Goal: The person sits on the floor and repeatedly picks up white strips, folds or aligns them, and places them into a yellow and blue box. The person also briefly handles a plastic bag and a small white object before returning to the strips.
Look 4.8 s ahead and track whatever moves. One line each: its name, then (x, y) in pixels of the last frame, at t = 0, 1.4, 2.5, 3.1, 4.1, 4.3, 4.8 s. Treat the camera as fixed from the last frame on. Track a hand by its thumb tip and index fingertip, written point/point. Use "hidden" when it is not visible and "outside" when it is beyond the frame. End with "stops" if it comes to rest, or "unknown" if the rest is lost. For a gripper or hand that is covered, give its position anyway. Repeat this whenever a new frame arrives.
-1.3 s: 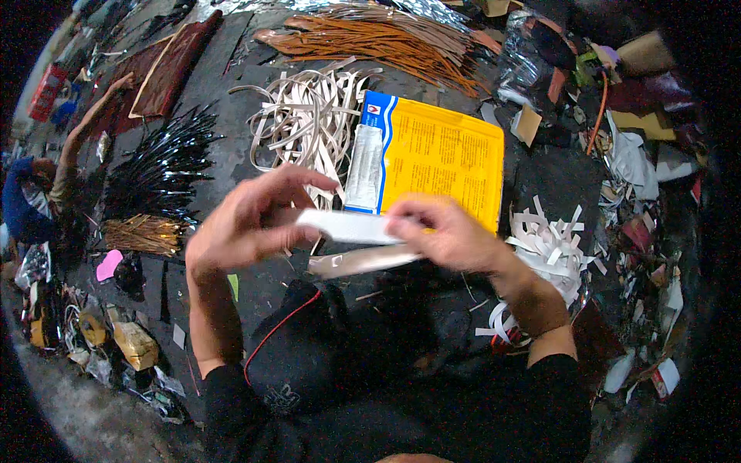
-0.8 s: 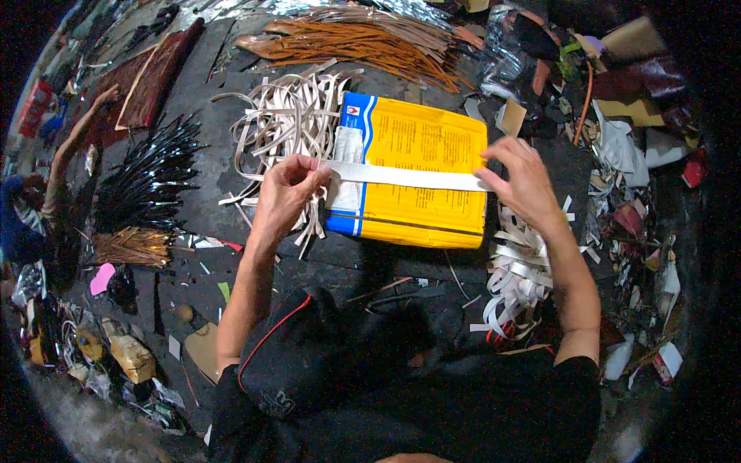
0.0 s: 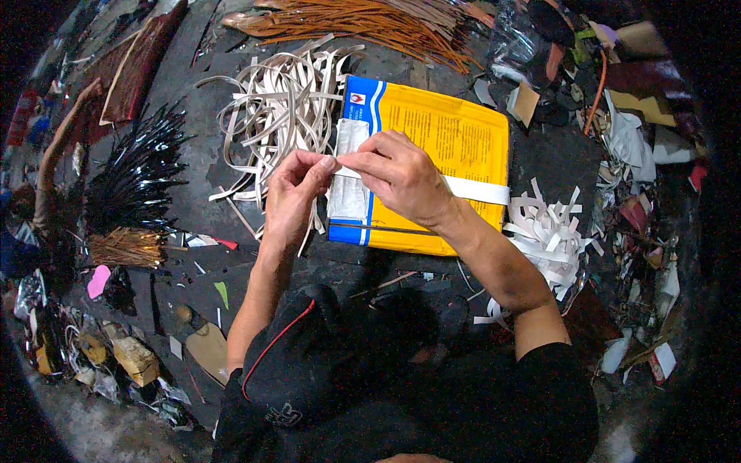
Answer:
white strip: (452, 186) (386, 181) (338, 166) (330, 168) (314, 169) (304, 167) (290, 168)
left hand: (329, 158)/(330, 165) (301, 162)/(306, 168) (285, 160)/(289, 170) (306, 165)/(310, 172) (301, 169)/(305, 173) (294, 166)/(297, 170) (283, 167)/(286, 171)

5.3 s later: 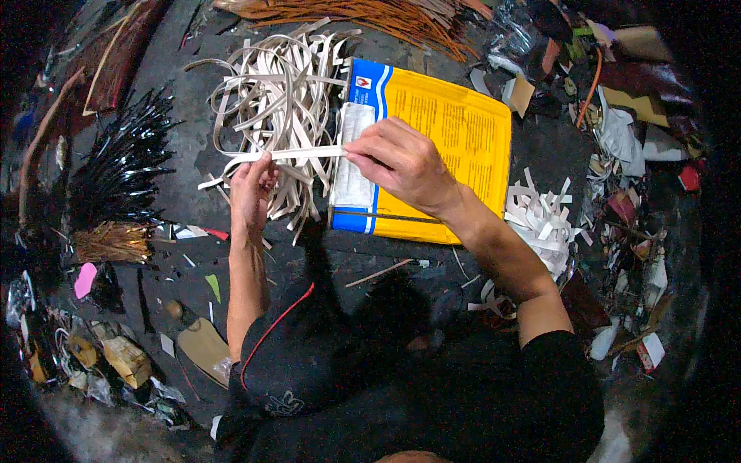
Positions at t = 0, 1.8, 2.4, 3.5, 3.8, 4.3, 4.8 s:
white strip: hidden (514, 228) (484, 195) (468, 177) (458, 172) stops
white strip: hidden (454, 237) (430, 271) stops
left hand: (265, 155)/(268, 160) (440, 188)/(437, 181) (369, 165)/(357, 163) (334, 140)/(332, 143) (333, 136)/(331, 145) (332, 144)/(332, 149) (317, 141)/(321, 145)
right hand: (360, 160)/(361, 152) (532, 232)/(527, 225) (538, 215)/(535, 212) (367, 146)/(359, 134) (365, 158)/(356, 144) stops

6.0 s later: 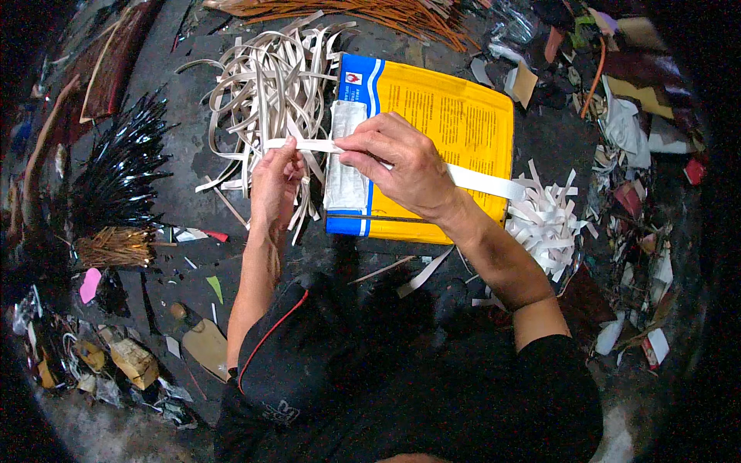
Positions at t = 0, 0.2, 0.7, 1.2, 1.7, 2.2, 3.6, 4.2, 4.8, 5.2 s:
white strip: (388, 164) (384, 163) (332, 148) (322, 146) (310, 147) (289, 145) (227, 46) hidden hidden hidden
white strip: (432, 269) (432, 269) (432, 269) (432, 269) (432, 269) (432, 269) (432, 269) (449, 247) (525, 329) (496, 201)
left hand: (289, 141)/(293, 149) (270, 140)/(276, 147) (307, 142)/(314, 151) (303, 138)/(320, 148) (290, 144)/(296, 151) (276, 143)/(281, 150) (187, 68)/(203, 54) (284, 137)/(291, 124) (457, 297)/(461, 268) (337, 181)/(330, 180)
right hand: (349, 159)/(345, 144) (347, 160)/(344, 145) (349, 160)/(351, 148) (345, 160)/(344, 148) (349, 160)/(352, 149) (351, 156)/(352, 147) (470, 161)/(469, 149) (444, 233)/(437, 225) (490, 297)/(483, 281) (548, 204)/(546, 201)

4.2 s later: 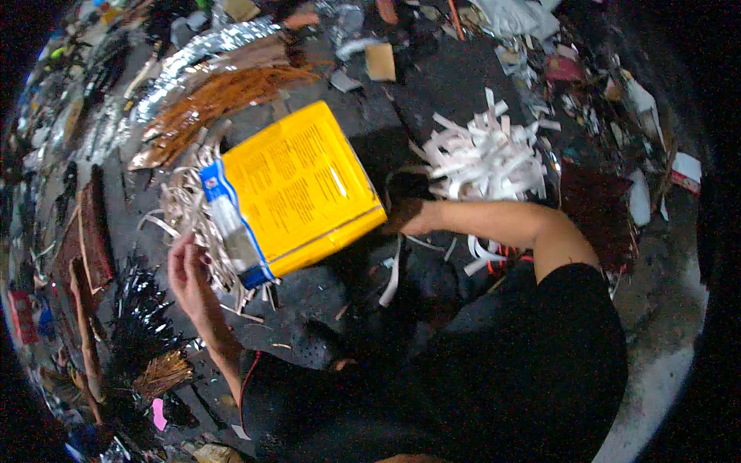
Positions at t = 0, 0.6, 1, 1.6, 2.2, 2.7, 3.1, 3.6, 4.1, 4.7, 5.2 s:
white strip: (398, 241) (398, 288) (285, 210) (284, 196) (277, 202) (273, 205) (274, 206) (287, 202) (244, 229) (233, 232) (214, 242)
left hand: (189, 250)/(192, 239) (343, 289)/(344, 263) (234, 256)/(234, 257) (224, 234)/(223, 235) (219, 231)/(225, 236) (220, 236)/(227, 238) (218, 236)/(224, 237) (208, 250)/(216, 248) (218, 241)/(224, 246) (205, 243)/(219, 241) (205, 252)/(213, 252)
right hand: (392, 232)/(384, 229) (365, 274)/(360, 264) (386, 158)/(393, 153) (230, 227)/(224, 217) (242, 233)/(233, 229) (234, 236)/(227, 229) stops

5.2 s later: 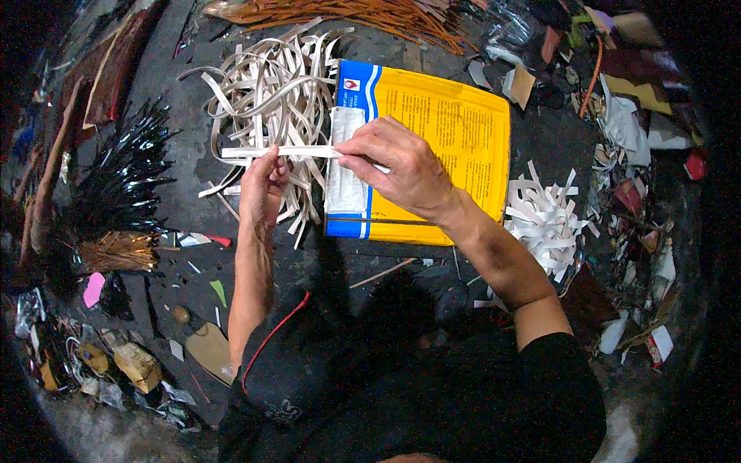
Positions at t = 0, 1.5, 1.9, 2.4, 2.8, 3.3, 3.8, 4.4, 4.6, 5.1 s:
white strip: (318, 152) (253, 149) (227, 138) hidden hidden hidden hidden hidden hidden hidden
white strip: hidden hidden hidden hidden hidden (557, 189) (535, 263) (510, 205) (498, 175) (479, 176)
left hand: (270, 147)/(279, 152) (275, 146)/(278, 154) (222, 132)/(228, 122) (262, 106)/(265, 93) (294, 121)/(296, 101) (473, 160)/(472, 138) (514, 226)/(502, 217) (359, 149)/(356, 148) (341, 127)/(338, 133) (340, 148)/(333, 146)
right hand: (350, 163)/(348, 149) (354, 159)/(349, 147) (373, 175)/(365, 154) (572, 180)/(571, 178) (525, 218)/(525, 214) (570, 189)/(565, 188) (548, 246)/(543, 237) (556, 223)/(550, 220) (545, 193)/(545, 183) (371, 146)/(368, 131)

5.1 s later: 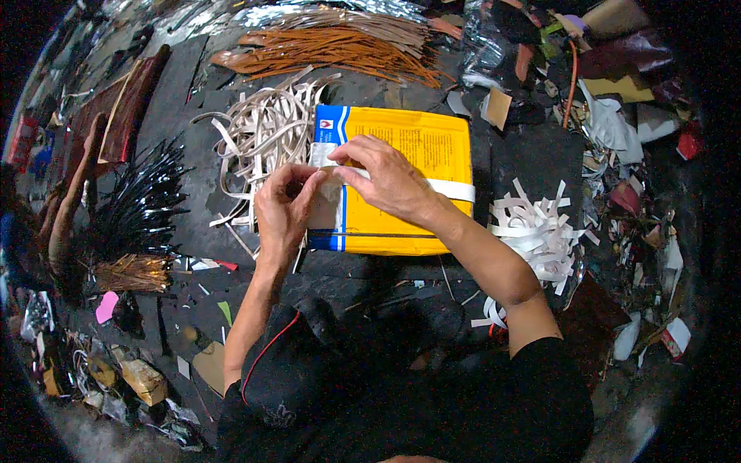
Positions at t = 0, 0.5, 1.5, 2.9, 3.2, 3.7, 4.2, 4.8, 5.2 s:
white strip: (440, 188) (426, 193) (416, 191) (417, 197) (417, 194) (364, 193) (359, 192) (314, 180) (307, 182)
left hand: (319, 175)/(314, 174) (308, 178)/(305, 181) (309, 176)/(312, 184) (303, 180)/(307, 189) (297, 179)/(301, 185) (262, 180)/(274, 184) (294, 181)/(298, 190) (291, 174)/(307, 186) (293, 180)/(296, 188)
right hand: (342, 171)/(340, 159) (337, 180)/(326, 172) (329, 188)/(324, 176) stops

